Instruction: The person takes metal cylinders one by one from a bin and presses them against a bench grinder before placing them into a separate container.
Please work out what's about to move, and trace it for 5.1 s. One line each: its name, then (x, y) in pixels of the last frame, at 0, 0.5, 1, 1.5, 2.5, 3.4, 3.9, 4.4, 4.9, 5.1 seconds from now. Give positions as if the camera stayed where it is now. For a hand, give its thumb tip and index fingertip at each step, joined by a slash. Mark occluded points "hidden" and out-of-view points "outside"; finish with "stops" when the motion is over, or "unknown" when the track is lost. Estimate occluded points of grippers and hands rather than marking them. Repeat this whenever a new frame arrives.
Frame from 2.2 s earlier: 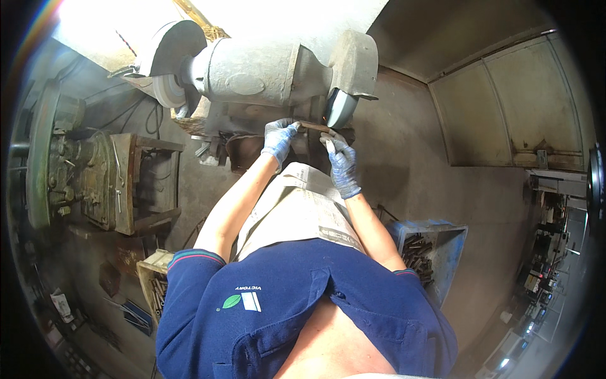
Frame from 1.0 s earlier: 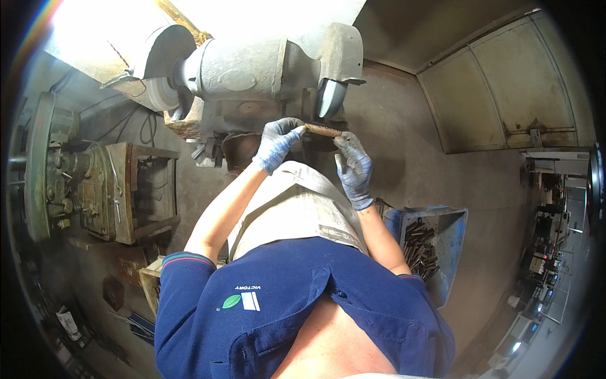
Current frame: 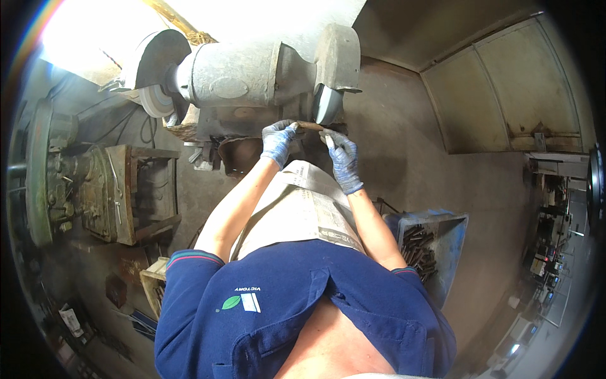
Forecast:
perforated metal cylinder: (310, 126) (328, 130) (309, 125) (313, 142) (384, 176) hidden hidden hidden hidden hidden
perforated metal cylinder: hidden hidden hidden hidden hidden hidden hidden hidden (154, 281) (184, 232)
left hand: (298, 125)/(299, 125) (312, 124)/(314, 125) (292, 121)/(294, 121) (290, 144)/(293, 139) (293, 119)/(292, 122) (196, 177)/(198, 178) (169, 287)/(164, 283) (167, 270)/(169, 267) (141, 284)/(146, 279) (166, 220)/(180, 222)
right hand: (325, 138)/(325, 134) (343, 140)/(338, 138) (321, 137)/(316, 137) (326, 168)/(328, 151) (369, 191)/(384, 186) (322, 185)/(319, 178) (305, 179)/(308, 181) (307, 178)/(310, 179) (302, 195)/(302, 191) (237, 227)/(226, 214)

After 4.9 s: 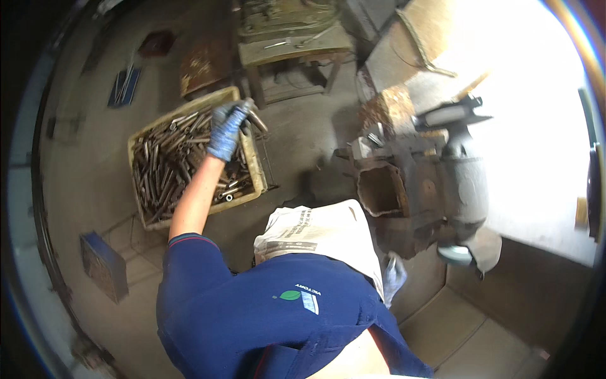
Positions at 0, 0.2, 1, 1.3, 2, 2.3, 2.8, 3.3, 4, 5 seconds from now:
perforated metal cylinder: (255, 119) (363, 174) (418, 261) (428, 265) (429, 256) (429, 252) (427, 255) (428, 254) (427, 240) (429, 237)
left hand: (247, 101)/(252, 107) (378, 156)/(368, 166) (426, 236)/(417, 233) (424, 247)/(424, 243) (422, 239)/(426, 238) (423, 236)/(424, 237) (425, 244)/(425, 244) (427, 243)/(427, 244) (427, 230)/(426, 232) (426, 223)/(426, 224)
right hand: (391, 258)/(389, 255) (391, 233)/(398, 220) (408, 277)/(416, 271) (416, 281)/(425, 278) (416, 270)/(426, 269) (417, 269)/(428, 266) (419, 269)/(425, 266) (425, 268)/(427, 265) (422, 256)/(424, 252) (420, 256)/(427, 251)

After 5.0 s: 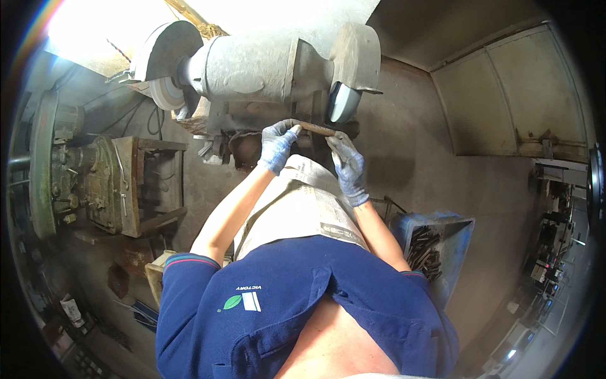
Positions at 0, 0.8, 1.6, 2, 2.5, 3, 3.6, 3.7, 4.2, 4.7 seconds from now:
perforated metal cylinder: (315, 129) (332, 136) (327, 123) (316, 122) (322, 149) (333, 144) (342, 126) (341, 126) (334, 127) (324, 122)
left hand: (298, 127)/(301, 125) (311, 134)/(315, 134) (312, 118)/(315, 119) (299, 118)/(303, 119) (296, 141)/(302, 143) (312, 139)/(314, 137) (326, 122)/(329, 123) (325, 121)/(328, 123) (321, 120)/(323, 123) (309, 117)/(312, 119)
right hand: (333, 150)/(331, 138) (342, 163)/(347, 148) (343, 138)/(338, 132) (332, 142)/(329, 132) (333, 190)/(341, 160) (341, 179)/(347, 157) (355, 142)/(354, 134) (355, 140)/(354, 134) (349, 139)/(347, 134) (336, 137)/(334, 134)

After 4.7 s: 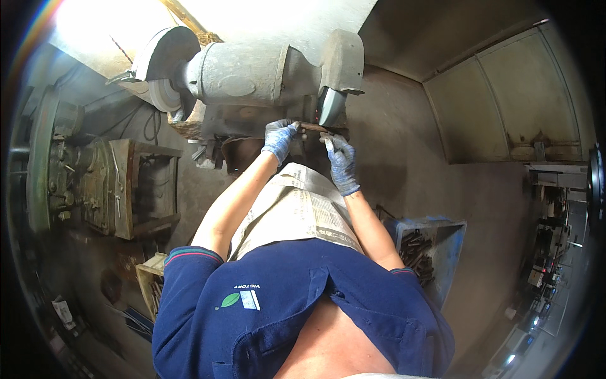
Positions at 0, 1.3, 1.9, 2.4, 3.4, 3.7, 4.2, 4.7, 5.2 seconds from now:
perforated metal cylinder: (313, 127) (391, 220) hidden hidden hidden hidden hidden hidden hidden
perforated metal cylinder: hidden hidden hidden hidden hidden (150, 290) (204, 222) (265, 186) (272, 185)
left hand: (299, 122)/(302, 124) (277, 155)/(278, 155) (251, 190)/(251, 185) (170, 266)/(171, 262) (164, 264)/(167, 263) (146, 289)/(144, 285) (188, 225)/(193, 207) (269, 207)/(256, 172) (259, 192)/(269, 177)
right hand: (325, 141)/(323, 139) (371, 226)/(384, 222) (316, 205)/(314, 198) unknown

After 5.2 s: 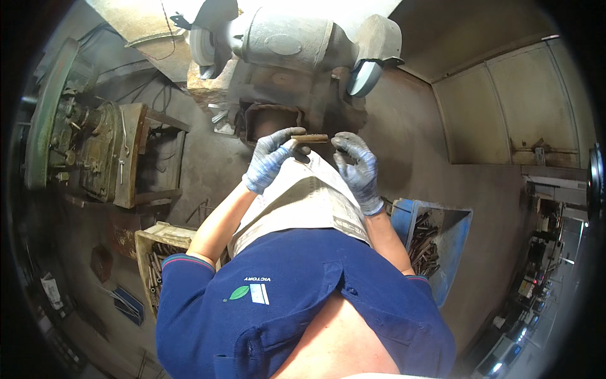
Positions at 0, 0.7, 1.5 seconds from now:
perforated metal cylinder: (310, 138) (332, 134) (352, 110)
left hand: (297, 143)/(306, 132) (313, 133)/(322, 126) (335, 110)/(336, 109)
right hand: (333, 156)/(332, 143) (344, 152)/(345, 145) (366, 127)/(365, 119)

